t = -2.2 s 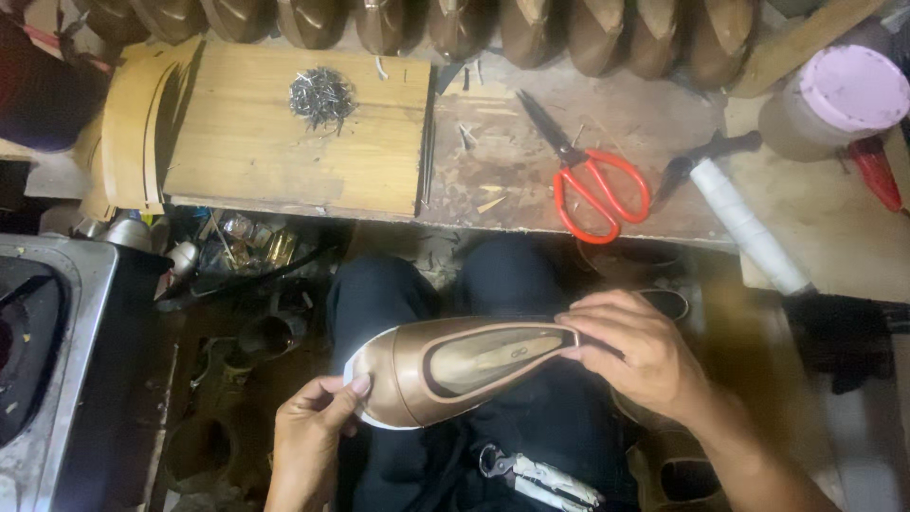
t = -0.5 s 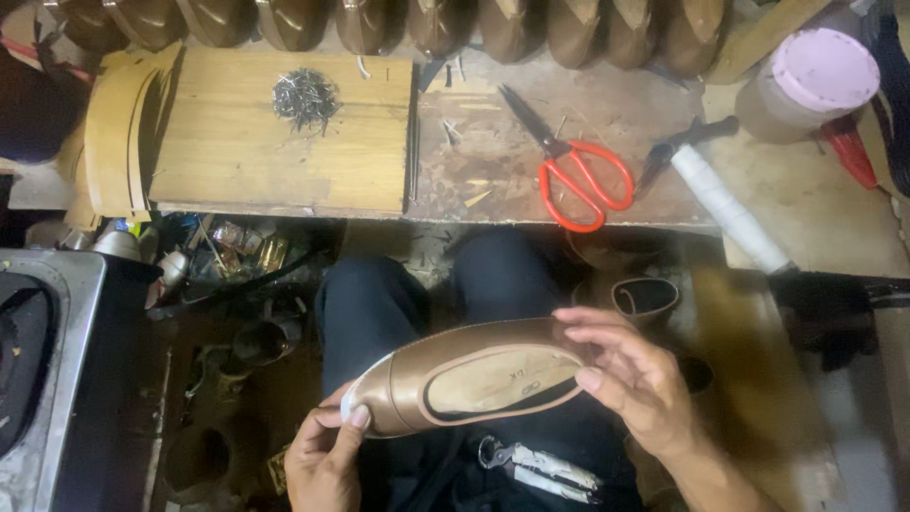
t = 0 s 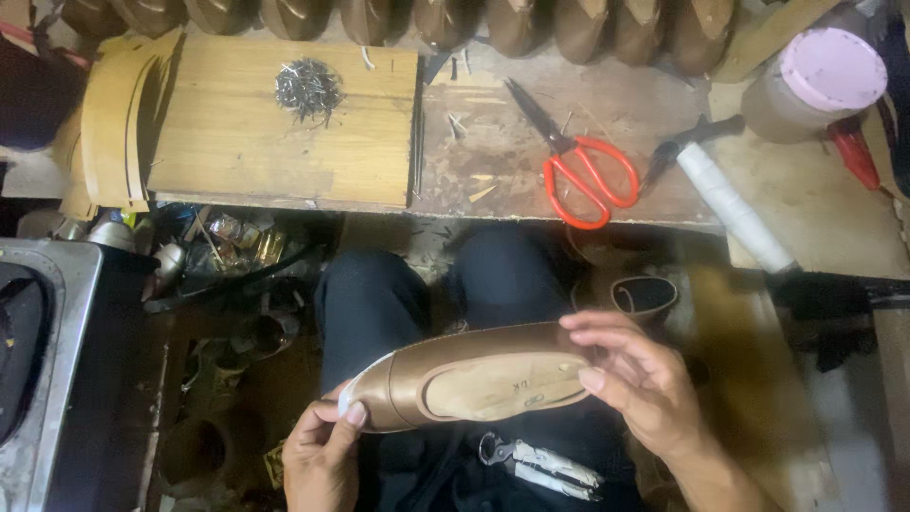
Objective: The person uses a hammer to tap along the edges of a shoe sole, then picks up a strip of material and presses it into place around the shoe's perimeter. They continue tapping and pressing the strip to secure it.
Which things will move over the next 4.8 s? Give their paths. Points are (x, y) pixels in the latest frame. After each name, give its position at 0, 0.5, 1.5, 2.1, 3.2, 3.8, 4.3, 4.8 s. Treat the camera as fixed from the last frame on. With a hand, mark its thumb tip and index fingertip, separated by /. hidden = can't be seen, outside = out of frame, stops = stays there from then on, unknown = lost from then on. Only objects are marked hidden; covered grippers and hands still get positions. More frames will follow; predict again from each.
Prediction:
brown leather shoe on a last: (469, 374) (461, 394) (498, 323) (462, 430) (472, 409) (519, 434) (568, 460) (546, 434)
white-handled lasting pincers: (536, 464) (536, 464) (536, 464) (536, 464) (601, 422) (611, 461) (665, 460) (633, 434)
left hand: (354, 408)/(353, 415) (333, 410)/(333, 419) (417, 400)/(426, 409) (455, 435)/(451, 379) (456, 383)/(445, 344) (534, 448)/(513, 400) (574, 485)/(560, 421) (553, 454)/(540, 395)
right hand: (589, 378)/(576, 342) (576, 434)/(561, 394) (472, 392)/(459, 373) (470, 433)/(460, 392) (613, 444)/(592, 407) (637, 504)/(626, 504) (693, 507)/(698, 499) (628, 471)/(638, 461)

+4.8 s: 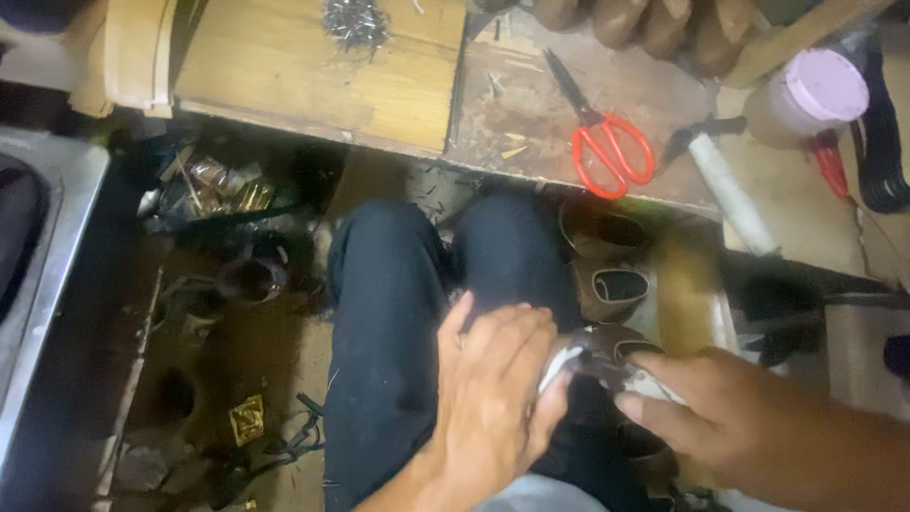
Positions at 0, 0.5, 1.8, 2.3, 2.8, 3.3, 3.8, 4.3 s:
brown leather shoe on a last: (557, 367) (548, 333) (560, 355) (560, 357) (550, 354) (513, 324) (486, 343) (501, 351)
white-handled lasting pincers: (628, 378) (609, 356) (624, 379) (639, 379) (619, 359) (564, 321) (536, 312) (557, 324)
left hand: (561, 386)/(557, 330) (552, 354)/(541, 289) (555, 379)/(566, 328) (554, 380)/(565, 325) (548, 372)/(556, 317) (511, 321)/(511, 269) (464, 297)/(482, 254) (477, 307)/(502, 272)
right hand: (622, 410)/(627, 406) (603, 380)/(599, 372) (638, 403)/(632, 412) (633, 399)/(651, 417) (618, 393)/(648, 411) (547, 346)/(557, 352) (513, 327)/(526, 331) (535, 347)/(553, 356)

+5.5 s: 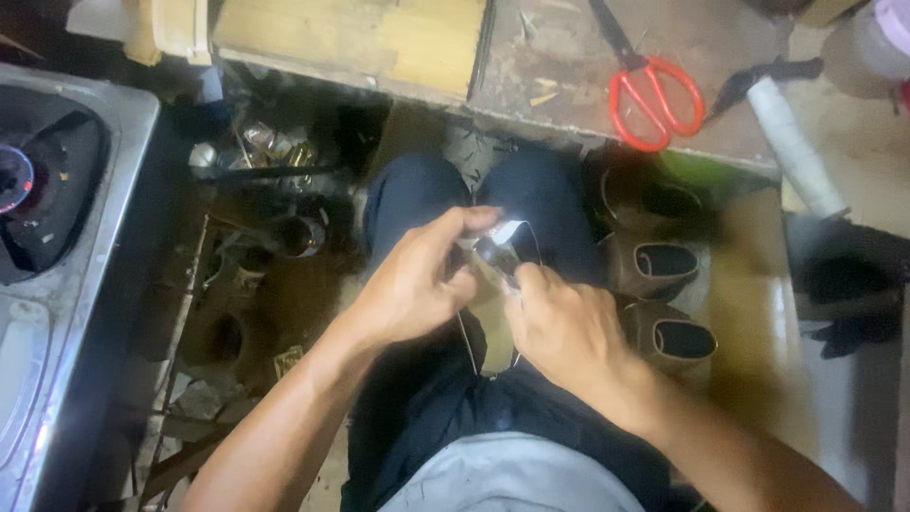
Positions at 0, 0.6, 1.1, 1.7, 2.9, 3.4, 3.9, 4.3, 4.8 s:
brown leather shoe on a last: (491, 306) (485, 286) (479, 246) (454, 235) (485, 366) (489, 370) (509, 305) (550, 340) (484, 353)
white-handled lasting pincers: (505, 273) (530, 338) (570, 392) stops
left hand: (465, 272)/(491, 215) (462, 265)/(472, 208) (404, 184)/(373, 108) (404, 228)/(416, 208) (429, 350)/(434, 351) (424, 343)/(510, 327) (466, 291)/(483, 264) (561, 264)/(563, 262) (427, 380)/(477, 324)
right hand: (513, 294)/(529, 291) (540, 365)/(554, 363) (580, 312)/(549, 298) (515, 308)/(537, 261) (551, 353)/(552, 351) (550, 349)/(544, 344) (545, 370)/(539, 336) (534, 418)/(536, 386) (552, 403)/(528, 348)

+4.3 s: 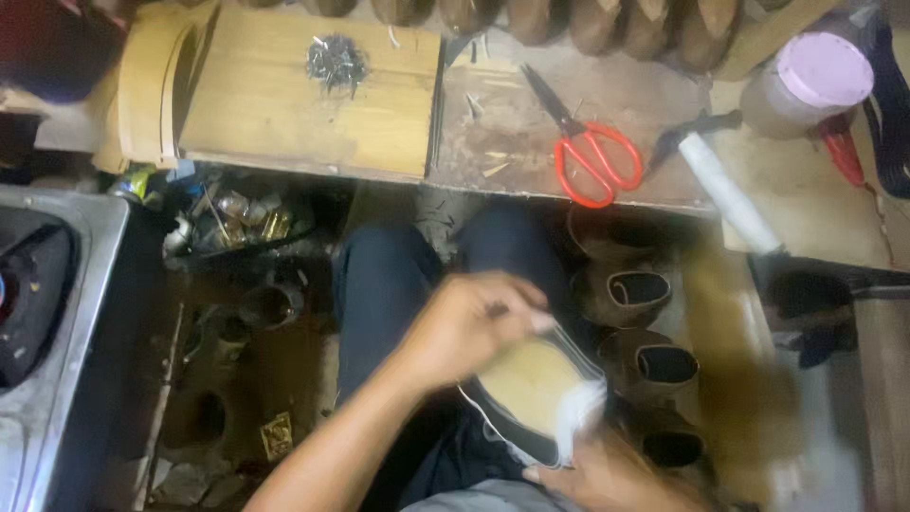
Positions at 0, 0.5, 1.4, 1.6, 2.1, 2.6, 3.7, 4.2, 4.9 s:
brown leather shoe on a last: (537, 391) (474, 412) (457, 403) (460, 411) (468, 426) (422, 363) (511, 295) (516, 373) (483, 362)
white-handled lasting pincers: (550, 469) (550, 469) (550, 469) (550, 469) (550, 469) (548, 453) (651, 332) (552, 274) (619, 300)
left hand: (536, 321)/(537, 317) (420, 447)/(464, 384) (413, 394)/(422, 380) (409, 401)/(409, 403) (404, 418)/(479, 356) (336, 345)/(454, 308) (533, 347)/(484, 292) (509, 366)/(464, 296) (484, 326)/(478, 277)
right hand: (534, 471)/(533, 435) (548, 456)/(516, 402) (519, 382)/(511, 372) (519, 387)/(522, 381) (531, 403)/(513, 397) (536, 418)/(532, 399) (625, 338)/(658, 277) (528, 321)/(539, 239) (571, 334)/(550, 263)

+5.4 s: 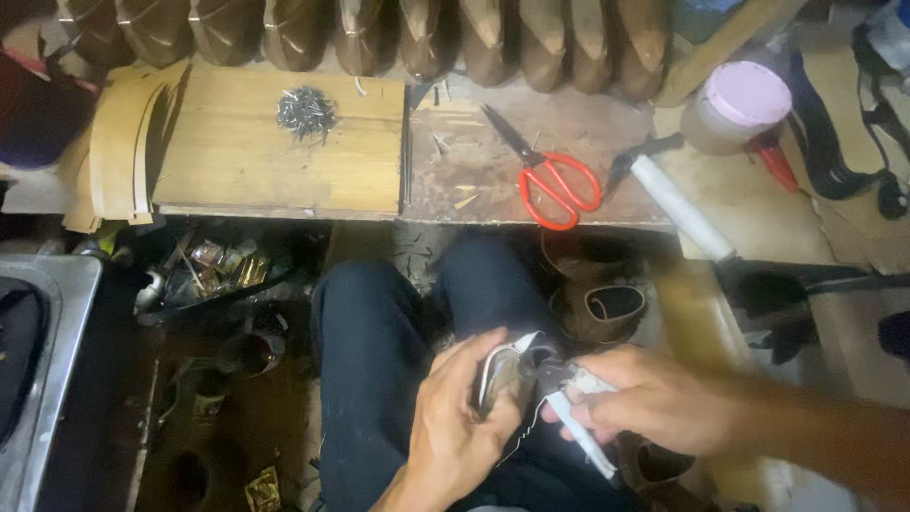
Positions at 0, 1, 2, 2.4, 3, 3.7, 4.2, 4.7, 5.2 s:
brown leather shoe on a last: (506, 381) (529, 403) (500, 402) (508, 409) (483, 413) (484, 414) (483, 409) (489, 385) (479, 396)
white-handled lasting pincers: (572, 395) (604, 394) (539, 363) (551, 375) (514, 371) (559, 490) (547, 480) stops
left hand: (505, 393)/(498, 337) (531, 416)/(535, 361) (483, 358)/(493, 322) (491, 360)/(501, 331) (474, 342)/(474, 337) (455, 359)/(458, 337) (455, 355)/(456, 333) (468, 347)/(466, 323) (453, 352)/(444, 320)
right hand: (582, 415)/(556, 420) (604, 410)/(619, 422) (528, 376)/(544, 379) (543, 397)/(563, 401) (519, 397)/(532, 394) (530, 442)/(529, 405) (452, 179)/(450, 169) (357, 144)/(360, 142) (370, 142)/(380, 146)

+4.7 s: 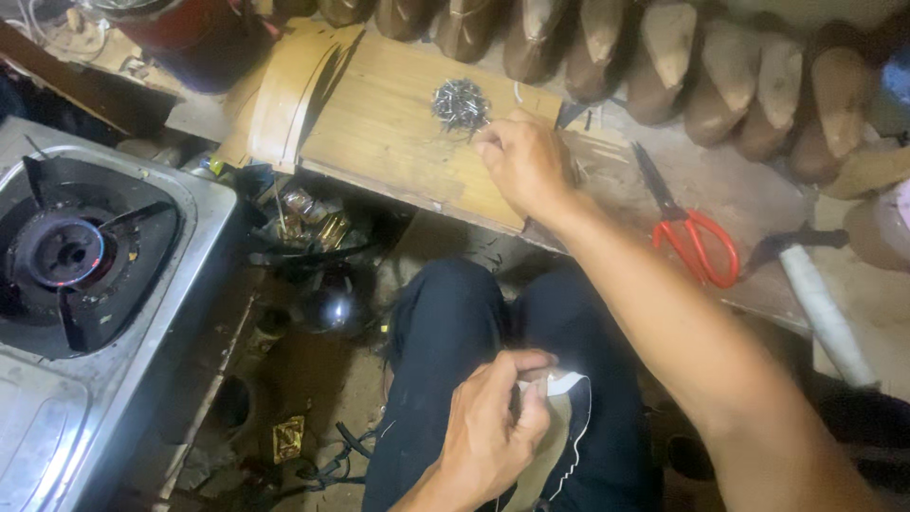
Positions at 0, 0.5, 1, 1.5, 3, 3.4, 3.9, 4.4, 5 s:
brown leather shoe on a last: (552, 434) (540, 443) (544, 458) (549, 472) (541, 453) (544, 451) (539, 449) (535, 449) (529, 444)
hammer with white-wrapped handle: (820, 306) (820, 306) (820, 306) (820, 306) (798, 293) (658, 464) (656, 475) outside (650, 441)
left hand: (541, 388)/(544, 362) (525, 388)/(525, 353) (534, 398)/(537, 361) (540, 412)/(545, 370) (537, 388)/(534, 379) (540, 383)/(537, 375) (533, 380)/(531, 372) (530, 390)/(526, 351) (518, 394)/(521, 348)
right hand: (481, 148)/(484, 145) (503, 153)/(508, 158) (567, 395)/(578, 392) (566, 402)/(575, 394) (787, 303)/(814, 287) (655, 460)/(667, 430) (646, 490)/(652, 463) outside/(669, 495) (641, 461)/(645, 414)

